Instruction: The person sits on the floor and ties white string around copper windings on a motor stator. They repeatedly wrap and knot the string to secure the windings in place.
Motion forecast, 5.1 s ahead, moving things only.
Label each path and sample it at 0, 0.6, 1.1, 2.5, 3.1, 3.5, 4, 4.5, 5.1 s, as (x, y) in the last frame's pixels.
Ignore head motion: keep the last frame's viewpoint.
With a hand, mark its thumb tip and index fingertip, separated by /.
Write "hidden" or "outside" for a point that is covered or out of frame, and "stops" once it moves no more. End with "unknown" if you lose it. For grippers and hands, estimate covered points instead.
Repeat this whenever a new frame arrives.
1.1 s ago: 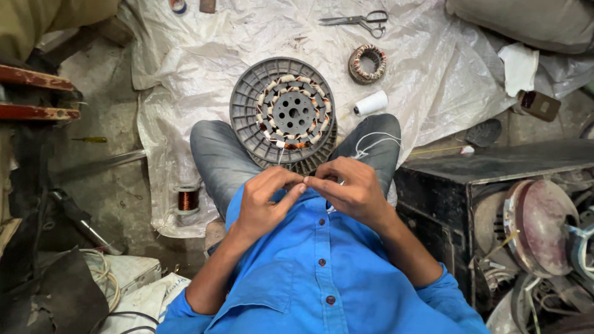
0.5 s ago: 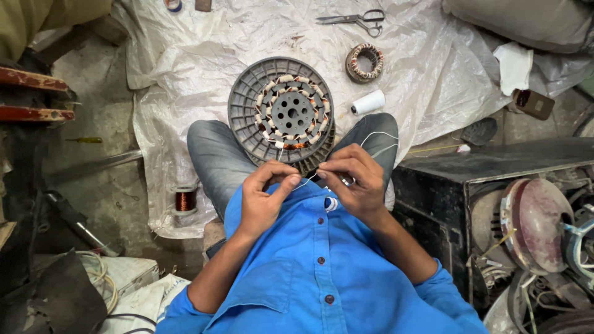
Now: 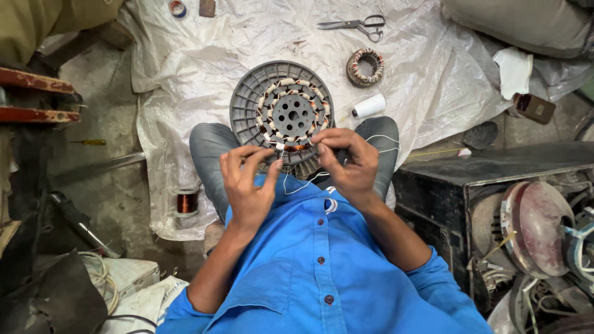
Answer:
white string: (302, 186) (301, 187) (300, 189) (303, 186) (303, 182) (295, 186) (284, 187) (281, 178) (298, 185)
left hand: (282, 163)/(273, 155) (278, 156)/(273, 153) (279, 155)/(275, 145) (281, 154)/(274, 151) (275, 207)/(273, 205) (250, 207)/(250, 206) (246, 176)/(244, 179) (267, 196)/(265, 199) (320, 191)/(326, 193)
right hand: (320, 145)/(323, 142) (308, 133)/(310, 130) (298, 127)/(302, 125) (289, 134)/(293, 128) (292, 154)/(289, 137) (306, 156)/(303, 145) (290, 124)/(288, 119) (294, 168)/(292, 158) (275, 287)/(251, 280)

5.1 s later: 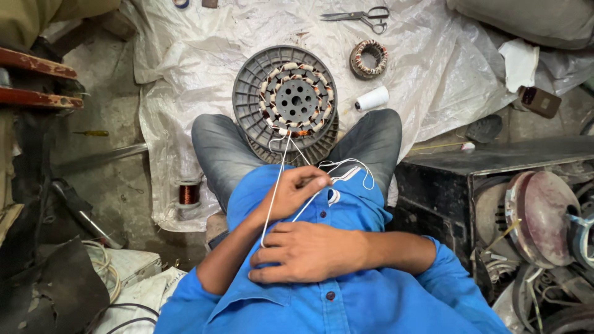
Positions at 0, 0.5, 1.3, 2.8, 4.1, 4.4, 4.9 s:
white string: (302, 176) (306, 175) (309, 138) (290, 161) (329, 136) (310, 147) (303, 163)
left hand: (323, 182)/(329, 185) (339, 236)/(334, 230) (265, 184)/(286, 197) (268, 195)/(277, 198) (270, 191)/(278, 189) (275, 188)/(290, 191) (273, 172)/(284, 170)
right hand: (279, 278)/(254, 271) (365, 157)/(354, 155) (576, 116)/(552, 117) (319, 170)/(316, 157) (569, 128)/(548, 128) (382, 139)/(391, 111) (321, 182)/(317, 179)

